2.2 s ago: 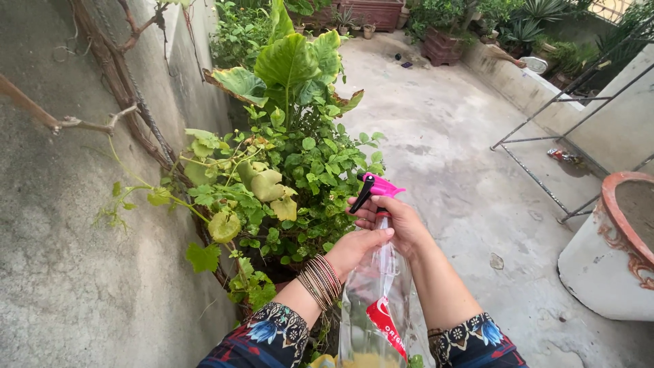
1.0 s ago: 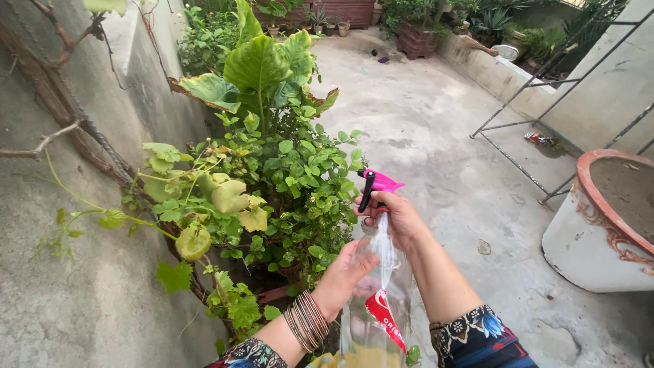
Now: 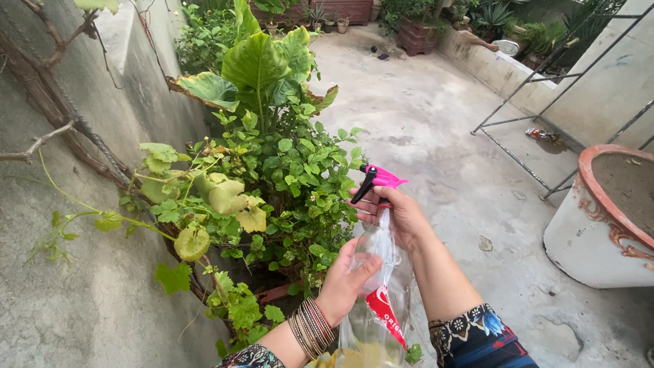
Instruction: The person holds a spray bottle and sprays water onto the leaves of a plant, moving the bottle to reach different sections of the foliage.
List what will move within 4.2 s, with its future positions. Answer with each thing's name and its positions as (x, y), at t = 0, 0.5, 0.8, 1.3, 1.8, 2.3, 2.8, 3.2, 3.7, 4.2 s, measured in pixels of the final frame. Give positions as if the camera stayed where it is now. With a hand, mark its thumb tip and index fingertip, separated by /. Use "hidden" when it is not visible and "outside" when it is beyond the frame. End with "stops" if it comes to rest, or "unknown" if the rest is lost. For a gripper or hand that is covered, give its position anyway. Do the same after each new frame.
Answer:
clear plastic spray bottle with pink nozzle: (378, 279) (374, 277) (372, 275) (367, 275) (365, 274) (361, 274) (363, 283) stops
left hand: (376, 259)/(371, 239) (373, 256)/(367, 236) (370, 254)/(364, 237) (366, 252)/(359, 239) (365, 249)/(355, 229) (359, 244)/(354, 233) (360, 249)/(357, 237) stops
right hand: (378, 188)/(365, 182) (375, 186)/(364, 189) (371, 183)/(357, 181) (364, 183)/(349, 181) (361, 183)/(347, 183) (355, 180)/(339, 178) (354, 189)/(345, 184) (356, 190)/(344, 192) stops

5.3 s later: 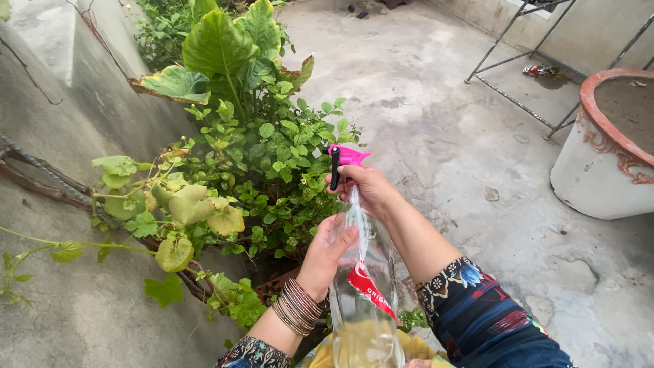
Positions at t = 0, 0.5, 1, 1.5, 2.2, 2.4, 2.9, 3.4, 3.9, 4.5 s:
clear plastic spray bottle with pink nozzle: (361, 263) (349, 257) (347, 250) (346, 250) (349, 254) (352, 256) (351, 258) (345, 253) (351, 249) (352, 250)
left hand: (352, 229)/(351, 214) (344, 204)/(347, 197) (339, 196)/(343, 194) (336, 197)/(342, 193) (339, 200)/(345, 198) (343, 202)/(348, 200) (342, 203)/(347, 201) (339, 195)/(342, 198) (349, 191)/(353, 194) (349, 193)/(353, 192)
right hand: (342, 168)/(336, 170) (325, 160)/(316, 164) (326, 161)/(320, 166) (324, 160)/(317, 160) (326, 164)/(320, 164) (330, 166)/(324, 169) (330, 167)/(323, 169) (321, 167)/(314, 171) (331, 160)/(326, 164) (330, 160)/(323, 160)

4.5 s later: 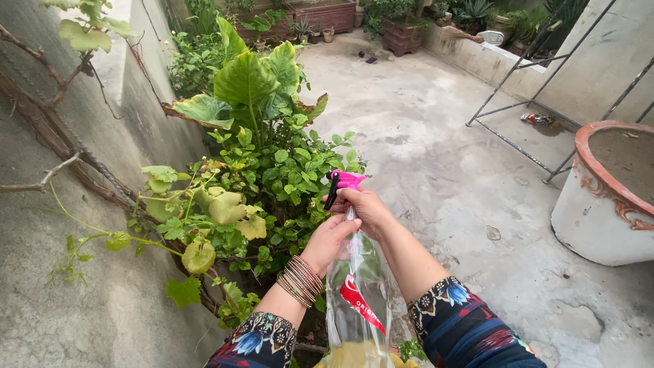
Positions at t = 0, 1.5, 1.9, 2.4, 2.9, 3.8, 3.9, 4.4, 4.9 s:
left hand: (356, 221)/(360, 221) (356, 216)/(360, 218) (371, 206)/(374, 211) (369, 209)/(373, 215) (366, 211)/(370, 216) stops
right hand: (340, 190)/(334, 190) (343, 188)/(339, 191) (347, 180)/(340, 187) (347, 182)/(338, 189) (348, 186)/(343, 192) (350, 188)/(345, 192) (348, 189)/(341, 196) stops

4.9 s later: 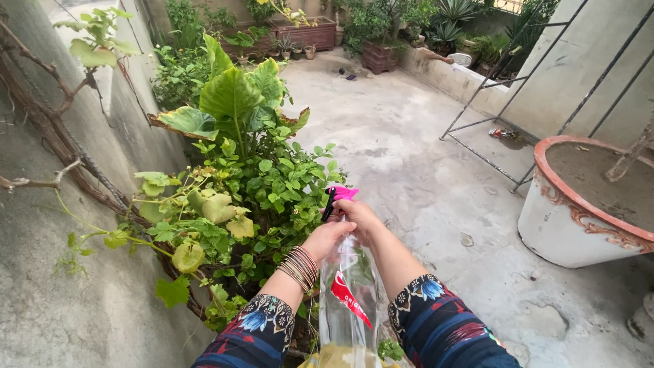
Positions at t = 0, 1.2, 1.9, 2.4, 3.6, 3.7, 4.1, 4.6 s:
clear plastic spray bottle with pink nozzle: (348, 278) (373, 309) (390, 337) (385, 335) (356, 279) (359, 276) (371, 266) (361, 258)
left hand: (351, 224)/(355, 227) (384, 253)/(388, 257) (407, 279)/(408, 279) (402, 278)/(400, 283) (364, 226)/(367, 232) (370, 224)/(373, 231) (383, 212)/(387, 207) (373, 206)/(377, 213)
right hand: (336, 203)/(330, 207) (369, 230)/(364, 232) (392, 251)/(384, 252) (387, 249)/(380, 249) (350, 204)/(346, 202) (355, 203)/(347, 202) (369, 192)/(359, 194) (362, 184)/(351, 189)

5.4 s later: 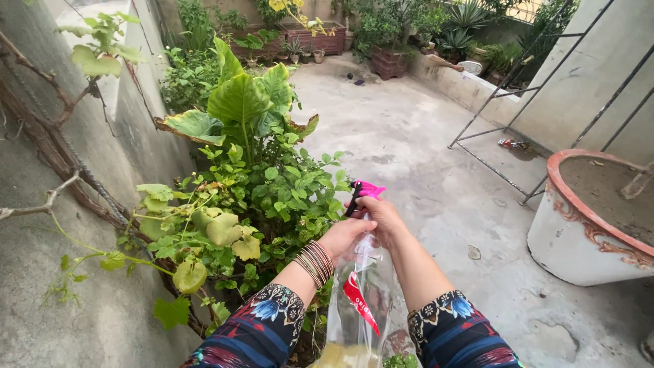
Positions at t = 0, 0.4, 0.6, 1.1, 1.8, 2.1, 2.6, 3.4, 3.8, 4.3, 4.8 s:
clear plastic spray bottle with pink nozzle: (360, 277) (364, 281) (365, 284) (366, 291) (366, 293) (364, 294) (361, 293) (364, 295) (366, 296) (366, 298) (381, 313)
left hand: (373, 224)/(376, 230) (376, 225)/(379, 229) (377, 230)/(377, 235) (376, 234)/(380, 239) (375, 238)/(379, 242) (372, 240)/(375, 243) (369, 238)/(373, 242) (372, 241)/(375, 247) (375, 243)/(378, 247) (373, 243)/(377, 248) (390, 259)/(392, 263)
right hand: (359, 201)/(349, 204) (367, 203)/(357, 203) (367, 207)/(359, 210) (367, 212)/(358, 212) (366, 215)/(356, 216) (363, 218)/(353, 218) (361, 216)/(352, 215) (365, 217)/(355, 219) (367, 221)/(357, 224) (367, 220)/(359, 220) (386, 235)/(378, 235)

